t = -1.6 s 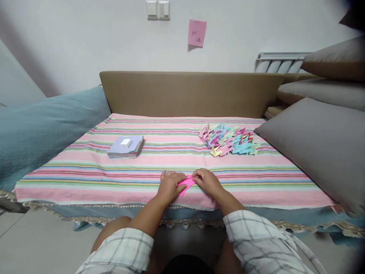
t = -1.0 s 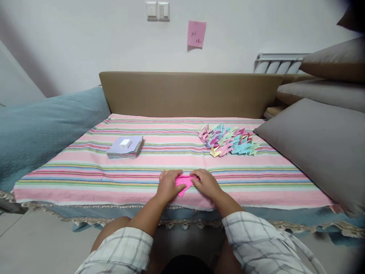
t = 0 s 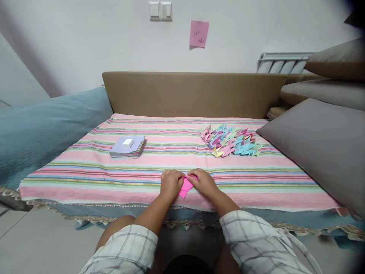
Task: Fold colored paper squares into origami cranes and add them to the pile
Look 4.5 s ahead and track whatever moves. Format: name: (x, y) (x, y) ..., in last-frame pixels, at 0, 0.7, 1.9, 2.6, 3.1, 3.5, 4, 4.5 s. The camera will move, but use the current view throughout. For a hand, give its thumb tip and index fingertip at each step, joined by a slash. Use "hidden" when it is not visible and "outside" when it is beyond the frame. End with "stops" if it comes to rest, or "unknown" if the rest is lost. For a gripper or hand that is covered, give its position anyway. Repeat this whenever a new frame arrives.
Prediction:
left hand: (182, 178)/(185, 177) (188, 182)/(188, 178) (190, 187)/(189, 182) stops
right hand: (189, 177)/(188, 176) (195, 178)/(191, 178) (198, 181)/(193, 180) (208, 177)/(201, 178) (197, 182)/(195, 181) (196, 181)/(197, 183) (195, 181)/(197, 183) (200, 179)/(201, 178)

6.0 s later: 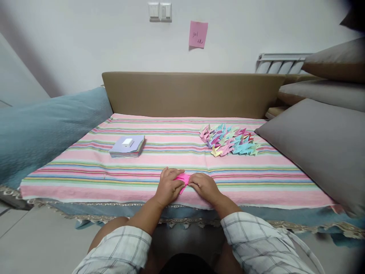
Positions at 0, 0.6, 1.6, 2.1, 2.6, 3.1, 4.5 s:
left hand: (185, 185)/(184, 186) (187, 185)/(186, 185) (174, 178)/(176, 177) (172, 179)/(174, 179) (172, 179)/(175, 180) (168, 179)/(173, 180) (180, 181)/(177, 179)
right hand: (189, 184)/(188, 184) (188, 183)/(188, 183) (186, 179)/(183, 176) (185, 179)/(180, 175) stops

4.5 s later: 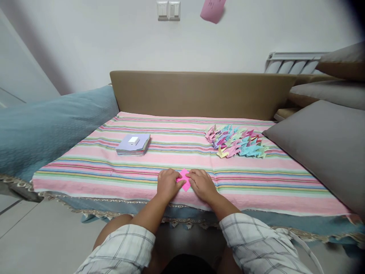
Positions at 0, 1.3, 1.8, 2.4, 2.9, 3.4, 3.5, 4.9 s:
left hand: (185, 180)/(182, 178) (183, 189)/(189, 183) (182, 190)/(188, 183) (184, 191)/(192, 178) stops
right hand: (189, 180)/(185, 175) (190, 181)/(189, 171) (192, 180)/(189, 173) (199, 179)/(195, 176) (201, 177)/(194, 173) (199, 178)/(191, 172) (199, 178)/(192, 173) (193, 181)/(197, 167)

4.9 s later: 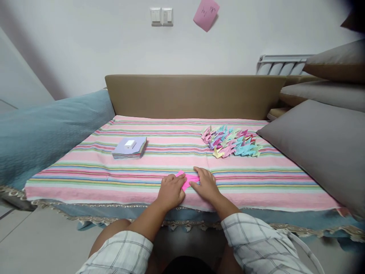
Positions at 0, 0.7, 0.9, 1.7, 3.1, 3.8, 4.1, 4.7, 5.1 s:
bright pink origami paper: (188, 180) (183, 181) (181, 181) (180, 181) (187, 178) (184, 176) (184, 175) (189, 177) (190, 178)
left hand: (181, 191)/(187, 179) (179, 191)/(184, 178) (171, 193)/(174, 178) (175, 193)/(178, 183) (184, 187)/(187, 177) (191, 197)/(191, 179) (190, 196)/(192, 177) (193, 202)/(192, 176) (193, 202)/(192, 177)
right hand: (191, 182)/(194, 168) (186, 197)/(183, 178) (186, 197)/(183, 179) (186, 197)/(183, 179) (191, 174)/(191, 176) (186, 196)/(186, 176) (187, 193)/(188, 175) (195, 193)/(195, 175) (194, 194)/(192, 181)

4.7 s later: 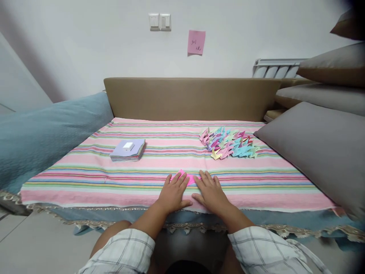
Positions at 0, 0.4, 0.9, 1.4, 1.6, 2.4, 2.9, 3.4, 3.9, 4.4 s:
bright pink origami paper: (188, 179) (189, 180) (190, 180) (185, 180) (181, 180) (180, 181) stops
right hand: (193, 195)/(194, 177) (192, 196)/(191, 183) (200, 187)/(201, 178) (190, 180)/(185, 176) (189, 181)/(186, 178) (185, 185)/(184, 180) (185, 184)/(182, 182) (184, 186)/(181, 180) stops

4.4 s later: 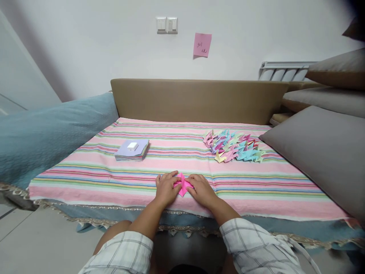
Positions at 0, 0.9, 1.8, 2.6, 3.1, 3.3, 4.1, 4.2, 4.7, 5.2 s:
left hand: (180, 186)/(183, 181) (180, 189)/(183, 182) (183, 188)/(185, 176) (179, 181)/(185, 174) (182, 179)/(186, 175) (184, 186)/(184, 171) (184, 193)/(184, 182) (184, 193)/(185, 190) (185, 197)/(186, 194) (185, 193)/(186, 193)

